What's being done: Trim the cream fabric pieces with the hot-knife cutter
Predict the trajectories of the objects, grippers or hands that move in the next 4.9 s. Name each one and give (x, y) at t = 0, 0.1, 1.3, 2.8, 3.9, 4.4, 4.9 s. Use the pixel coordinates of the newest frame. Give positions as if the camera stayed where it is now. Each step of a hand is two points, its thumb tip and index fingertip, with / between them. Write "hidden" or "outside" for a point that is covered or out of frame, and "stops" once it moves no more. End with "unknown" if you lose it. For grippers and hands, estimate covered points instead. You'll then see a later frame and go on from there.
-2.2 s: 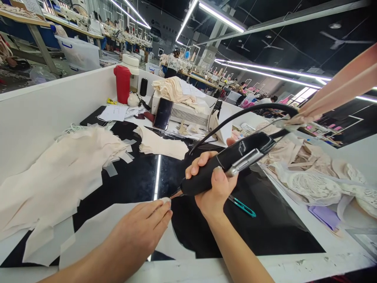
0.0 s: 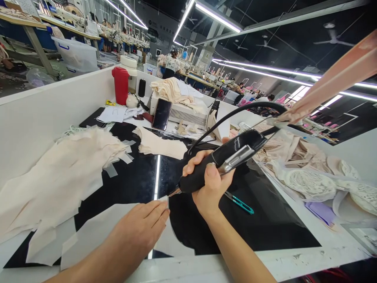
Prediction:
black hot-knife cutter: (222, 160) (219, 161) (210, 163) (255, 190) (254, 195) (262, 199) (243, 185)
cream fabric piece: (113, 228) (113, 228) (113, 228) (115, 216) (113, 217) (117, 217) (117, 217)
left hand: (155, 218)/(168, 212) (155, 219)/(168, 212) (157, 217)/(168, 211) (171, 235)/(178, 225) (173, 234)/(178, 228) (171, 231)/(176, 229) (172, 231)/(173, 227)
right hand: (206, 163)/(221, 145) (204, 163)/(219, 147) (192, 164)/(206, 152) (230, 195)/(241, 181) (227, 196)/(245, 176) (238, 195)/(258, 174) (221, 185)/(241, 163)

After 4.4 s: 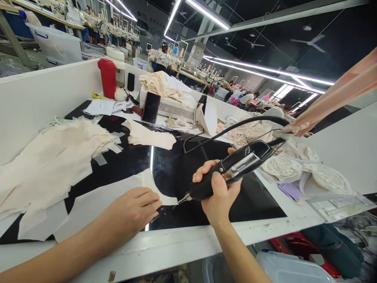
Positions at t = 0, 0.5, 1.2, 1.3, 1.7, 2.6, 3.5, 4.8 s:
black hot-knife cutter: (230, 171) (215, 160) (222, 165) (221, 165) (219, 169) (221, 167) (211, 147) hidden
cream fabric piece: (107, 200) (107, 200) (106, 201) (107, 201) (106, 200) (107, 199) (141, 202) (132, 201)
left hand: (158, 209)/(163, 208) (159, 209)/(161, 208) (158, 209)/(161, 208) (158, 208)/(162, 208) (158, 208)/(162, 207) (155, 207)/(160, 203) (163, 182)/(169, 171) (154, 193)/(163, 176)
right hand: (211, 169)/(228, 152) (197, 161)/(215, 144) (205, 163)/(223, 147) (203, 163)/(221, 147) (202, 170)/(219, 151) (204, 166)/(220, 155) (197, 144)/(209, 136) unknown

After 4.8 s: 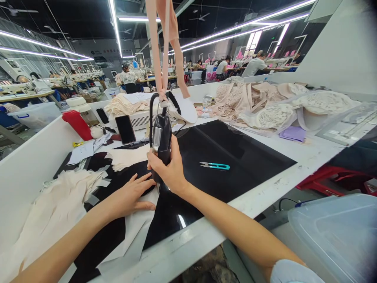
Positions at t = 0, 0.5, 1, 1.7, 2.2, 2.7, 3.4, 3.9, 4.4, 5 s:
black hot-knife cutter: hidden (161, 151) (158, 156) (162, 154) (158, 158) (168, 159) (156, 151) (139, 149) (140, 150) (145, 152)
cream fabric piece: (137, 225) (137, 230) (136, 233) (132, 242) (124, 234) (132, 238) (131, 247) (131, 243) (132, 245) (127, 245)
left hand: (155, 207)/(159, 186) (155, 209)/(162, 186) (153, 212)/(161, 185) (147, 211)/(151, 205) (118, 210)/(135, 205) (137, 201)/(148, 197) (133, 210)/(146, 204) (131, 212)/(144, 214) (133, 211)/(144, 210) (133, 208)/(144, 205)

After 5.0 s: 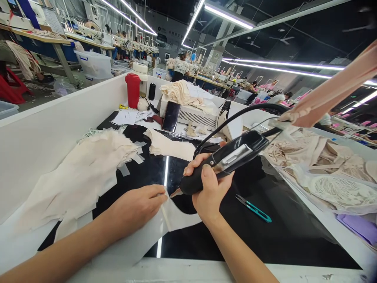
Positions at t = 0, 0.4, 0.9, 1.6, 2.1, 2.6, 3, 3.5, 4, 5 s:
black hot-knife cutter: (223, 162) (227, 162) (225, 163) (227, 167) (242, 170) (255, 184) (236, 174) (231, 172) (224, 169) (306, 183)
cream fabric piece: (141, 234) (141, 235) (144, 238) (142, 239) (143, 239) (142, 219) (142, 218) (139, 221) (139, 219) (148, 226)
left hand: (158, 199)/(167, 201) (161, 202)/(168, 202) (165, 210)/(171, 210) (163, 211)/(171, 211) (168, 212)/(174, 210) (174, 224)/(181, 225) (174, 224)/(183, 224) (173, 224)/(182, 222) (172, 222)/(182, 220) (168, 203)/(171, 201)
right hand: (202, 164)/(215, 153) (209, 165)/(221, 157) (211, 170)/(225, 161) (210, 173)/(225, 164) (226, 178)/(241, 169) (240, 192)/(260, 180) (227, 183)/(241, 178) (220, 180)/(233, 173) (212, 176)/(225, 171) (204, 207)/(196, 206)

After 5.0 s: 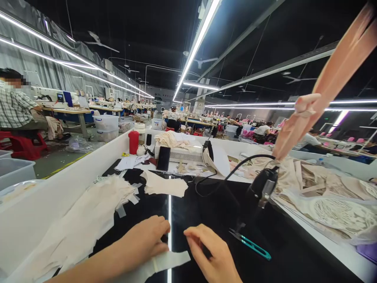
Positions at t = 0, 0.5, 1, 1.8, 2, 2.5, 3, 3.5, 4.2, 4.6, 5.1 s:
cream fabric piece: (141, 267) (152, 241) (166, 183) (164, 185) stops
cream fabric piece: hidden hidden hidden hidden hidden (87, 226) (88, 221) (123, 231) (123, 225) (120, 251) (134, 276)
left hand: (163, 245)/(165, 242) (161, 196)/(159, 201) (158, 169)/(155, 169) (147, 174)/(149, 176) (121, 174)/(121, 179) (96, 200)/(88, 209) (103, 189)/(101, 195) (142, 194)/(144, 192) (133, 201)/(136, 210) (126, 214)/(124, 233) (131, 273)/outside
right hand: (192, 241)/(184, 239) (162, 231)/(160, 208) (179, 176)/(178, 177) (181, 180)/(182, 177) (181, 180)/(181, 177) (181, 180)/(180, 179) (176, 178)/(176, 177) (138, 203)/(141, 212) (137, 205)/(139, 215) (127, 246)/(136, 249) (135, 262)/(131, 259)

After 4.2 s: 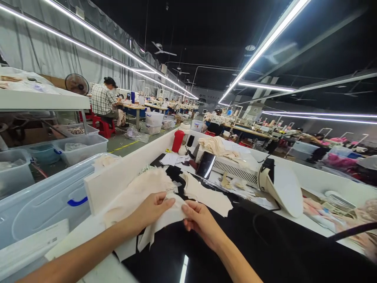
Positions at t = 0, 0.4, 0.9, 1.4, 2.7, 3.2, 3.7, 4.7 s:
black hot-knife cutter: outside outside outside outside outside outside outside (292, 276)
cream fabric piece: (166, 216) (162, 240) (173, 274) outside (168, 244) (167, 241) (167, 239) (164, 237)
left hand: (179, 199)/(177, 206) (172, 209)/(166, 224) (172, 270)/(156, 274) outside outside/(206, 276) (189, 277)/(205, 272) (190, 276)/(203, 269) outside
right hand: (182, 204)/(179, 213) (172, 240)/(175, 246) (179, 262)/(171, 254) unknown

